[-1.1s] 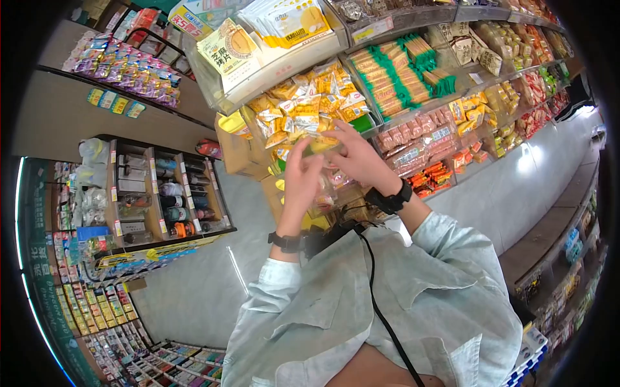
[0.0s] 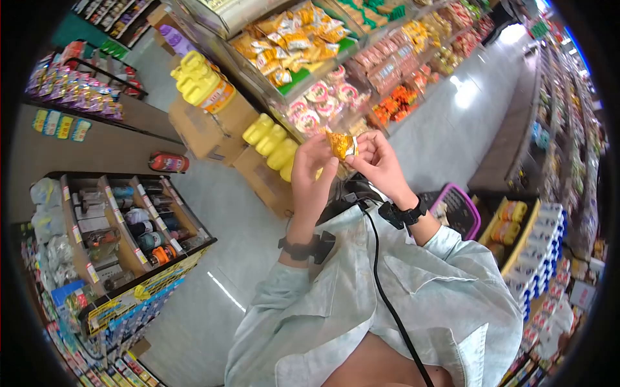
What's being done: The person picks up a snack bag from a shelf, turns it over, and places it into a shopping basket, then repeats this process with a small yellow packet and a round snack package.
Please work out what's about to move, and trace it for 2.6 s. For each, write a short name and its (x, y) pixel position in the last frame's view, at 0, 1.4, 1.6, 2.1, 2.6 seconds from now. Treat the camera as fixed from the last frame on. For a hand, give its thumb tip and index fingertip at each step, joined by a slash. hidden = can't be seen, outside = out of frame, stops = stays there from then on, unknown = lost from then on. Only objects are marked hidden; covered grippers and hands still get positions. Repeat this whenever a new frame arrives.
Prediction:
small yellow and white snack packet: (341, 145) (485, 292) (483, 294) (488, 278) hidden
left hand: (335, 163)/(322, 137) (481, 280)/(479, 280) (483, 292)/(482, 285) (476, 298)/(476, 284) (439, 258)/(440, 250)
right hand: (350, 159)/(357, 143) (493, 294)/(490, 293) (490, 297)/(487, 294) (490, 293)/(489, 287) (459, 254)/(457, 250)

